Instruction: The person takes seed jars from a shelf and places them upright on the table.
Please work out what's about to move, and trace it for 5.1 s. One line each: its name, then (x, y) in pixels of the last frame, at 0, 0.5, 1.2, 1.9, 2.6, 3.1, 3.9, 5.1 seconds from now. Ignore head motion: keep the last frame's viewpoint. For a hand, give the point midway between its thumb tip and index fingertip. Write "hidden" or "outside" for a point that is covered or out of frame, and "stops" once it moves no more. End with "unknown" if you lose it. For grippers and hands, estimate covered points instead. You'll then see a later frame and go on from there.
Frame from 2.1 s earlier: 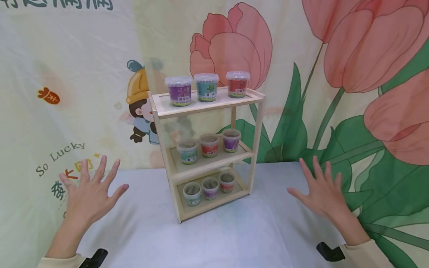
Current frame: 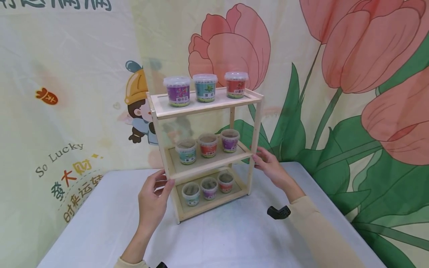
left hand: (168, 176) (168, 177) (166, 169) (164, 161) (164, 158) stops
right hand: (251, 151) (250, 152) (251, 154) (249, 155) (250, 157) (250, 157) (263, 87) (181, 81)

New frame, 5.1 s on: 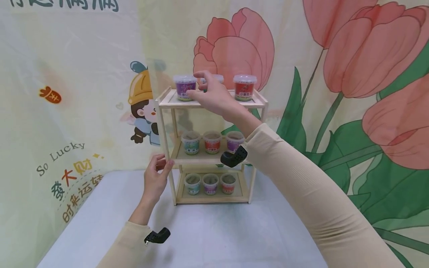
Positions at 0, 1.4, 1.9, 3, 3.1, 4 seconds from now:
purple-label seed jar: (186, 88) (181, 88) (180, 89) (192, 107) (194, 113) (202, 163)
right hand: (188, 82) (177, 86) (175, 87) (188, 107) (191, 113) (198, 165)

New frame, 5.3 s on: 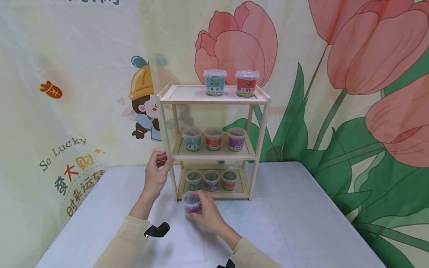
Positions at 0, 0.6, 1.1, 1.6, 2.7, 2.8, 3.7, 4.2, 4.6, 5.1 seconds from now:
right hand: (187, 206) (184, 210) (185, 212) (198, 186) (217, 81) (215, 81) (208, 80) (209, 79) (209, 79) (214, 86)

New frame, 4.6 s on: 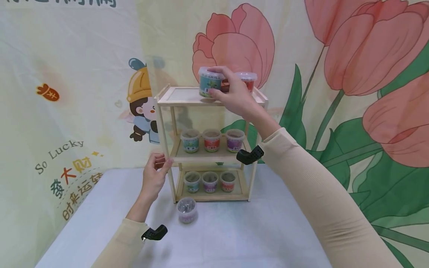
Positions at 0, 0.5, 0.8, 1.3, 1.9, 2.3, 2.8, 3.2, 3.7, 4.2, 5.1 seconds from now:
teal-label seed jar: (211, 82) (215, 88) (218, 93) (220, 116) (222, 147) (220, 163) (215, 181) (212, 194) (209, 204) (209, 209) (208, 209)
right hand: (207, 81) (211, 87) (214, 94) (217, 118) (218, 150) (216, 166) (212, 185) (209, 198) (206, 208) (206, 212) (217, 193)

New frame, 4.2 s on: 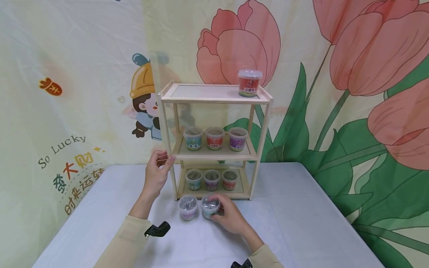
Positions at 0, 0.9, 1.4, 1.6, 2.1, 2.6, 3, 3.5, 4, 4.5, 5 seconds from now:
red-label seed jar: (249, 83) (249, 83) (249, 83) (249, 83) (249, 83) (249, 83) (249, 83) (251, 82) (260, 137) (247, 184) (237, 199)
right hand: (208, 210) (219, 191) (252, 129) (261, 100) (259, 70) (247, 75) (243, 77) (246, 79) (256, 138) (242, 187) (231, 202)

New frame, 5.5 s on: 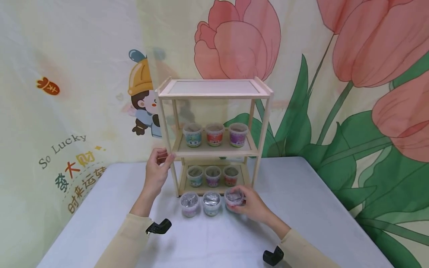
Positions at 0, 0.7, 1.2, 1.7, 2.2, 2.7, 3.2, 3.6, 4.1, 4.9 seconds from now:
teal-label seed jar: (193, 135) (193, 135) (193, 135) (193, 135) (192, 135) (190, 137) (189, 138) (207, 140) (244, 160) (258, 189)
right hand: (229, 202) (233, 202) (214, 154) (197, 143) (188, 138) (185, 136) (185, 137) (204, 142) (241, 164) (255, 192)

